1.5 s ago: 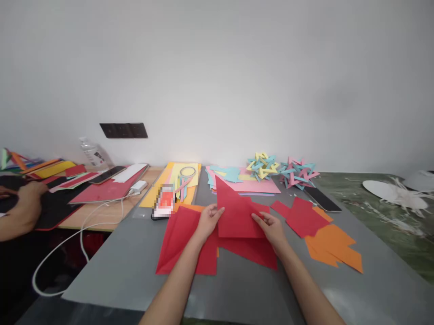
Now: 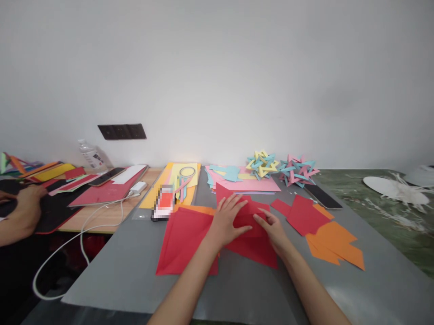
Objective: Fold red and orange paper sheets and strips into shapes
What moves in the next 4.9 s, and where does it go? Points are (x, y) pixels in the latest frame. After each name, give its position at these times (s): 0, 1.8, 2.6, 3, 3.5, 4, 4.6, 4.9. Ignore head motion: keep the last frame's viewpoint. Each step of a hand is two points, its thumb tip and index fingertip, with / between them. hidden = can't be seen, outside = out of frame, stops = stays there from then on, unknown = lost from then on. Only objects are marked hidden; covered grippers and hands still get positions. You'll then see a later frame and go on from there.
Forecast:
left hand: (252, 230)/(250, 203) (231, 211)/(232, 204) (237, 217)/(230, 204) (235, 215)/(234, 214) (227, 209)/(232, 211) (229, 210)/(230, 202) (230, 208)/(230, 201) (226, 208)/(229, 208)
right hand: (255, 217)/(253, 210) (264, 213)/(262, 216) (265, 212)/(266, 214) (266, 214)/(264, 209) (271, 213)/(265, 215) (268, 214)/(262, 212) stops

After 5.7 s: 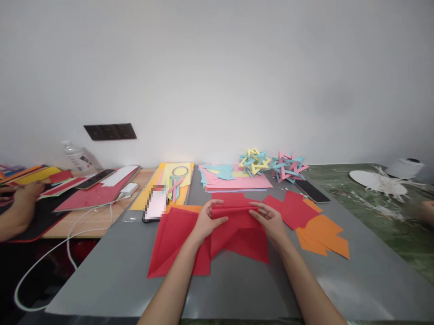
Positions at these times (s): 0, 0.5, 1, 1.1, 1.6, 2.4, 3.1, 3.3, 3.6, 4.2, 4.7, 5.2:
folded red paper sheet: (231, 222) (233, 227) (232, 228) (233, 227) (231, 232) (229, 244) (234, 227) (233, 226) (231, 230) (230, 235) (227, 228) (243, 234)
left hand: (227, 217)/(223, 203) (227, 215)/(228, 210) (227, 214)/(229, 213) (228, 215)/(229, 213) (230, 217)/(232, 218) (234, 220)/(236, 223) (225, 213)/(224, 212) (225, 212)/(224, 212) (227, 214)/(228, 216) (231, 220)/(236, 220) (224, 212)/(224, 213) (229, 220)/(230, 222)
right hand: (253, 213)/(250, 204) (254, 212)/(251, 206) (255, 211)/(252, 208) (254, 211)/(252, 208) (254, 211)/(250, 210) (240, 221)/(238, 222) (254, 211)/(252, 209) (254, 210)/(251, 209) (250, 213)/(246, 209) (247, 218)/(246, 218) (250, 210)/(247, 206) (259, 207)/(256, 205)

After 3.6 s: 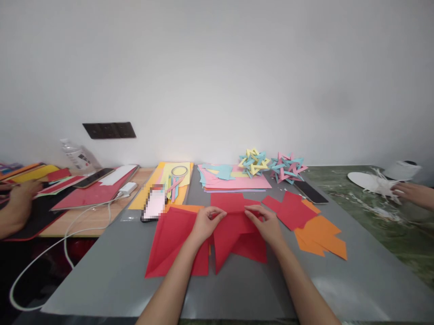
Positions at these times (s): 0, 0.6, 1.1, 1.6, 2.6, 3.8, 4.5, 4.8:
folded red paper sheet: (229, 230) (229, 235) (226, 228) (241, 234) (229, 229) stops
left hand: (226, 214)/(227, 216) (230, 221)/(235, 220) (223, 213)/(223, 213) (228, 220)/(228, 222) unknown
right hand: (248, 213)/(245, 210) (245, 218)/(245, 218) (249, 210)/(246, 206) (258, 207)/(255, 205) (250, 209)/(247, 206) (248, 212)/(245, 211) stops

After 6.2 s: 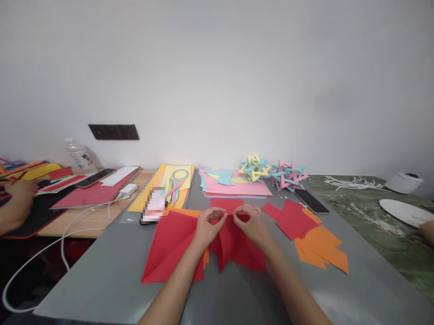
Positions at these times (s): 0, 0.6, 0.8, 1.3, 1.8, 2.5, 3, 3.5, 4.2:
folded red paper sheet: (227, 235) (229, 224) (227, 224) (232, 241) (245, 213) (234, 251) (220, 258) stops
left hand: (226, 217)/(225, 211) (219, 213)/(220, 213) (216, 209)/(215, 207) (227, 220)/(228, 222) (221, 211)/(222, 213) (237, 226)/(247, 232) (232, 240)/(230, 242) (230, 223)/(231, 226) (232, 221)/(233, 224)
right hand: (236, 216)/(234, 216) (258, 212)/(257, 213) (260, 205)/(256, 204) (243, 210)/(241, 210) (269, 200)/(266, 199) (240, 213)/(236, 209) (239, 218)/(238, 220) (237, 220)/(234, 221) (236, 221)/(235, 223)

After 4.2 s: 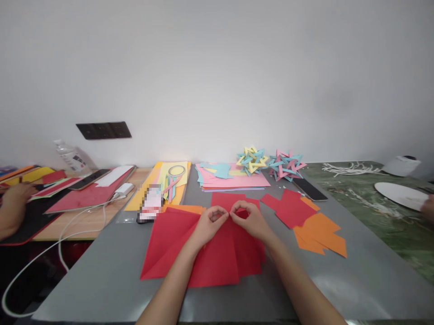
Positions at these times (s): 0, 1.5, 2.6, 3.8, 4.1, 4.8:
right hand: (233, 214)/(232, 216) (234, 208)/(233, 209) (233, 210)/(233, 200) (233, 213)/(232, 215) stops

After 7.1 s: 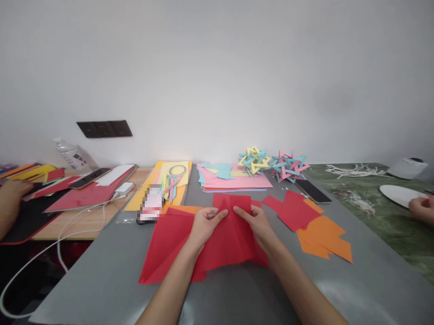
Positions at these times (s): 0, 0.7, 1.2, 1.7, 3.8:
folded red paper sheet: (227, 236) (225, 232) (228, 227) (229, 220) (228, 208)
left hand: (226, 212)/(227, 215) (227, 215)/(228, 218) (224, 212)/(226, 211) (225, 213)/(229, 216) (237, 236)/(221, 202)

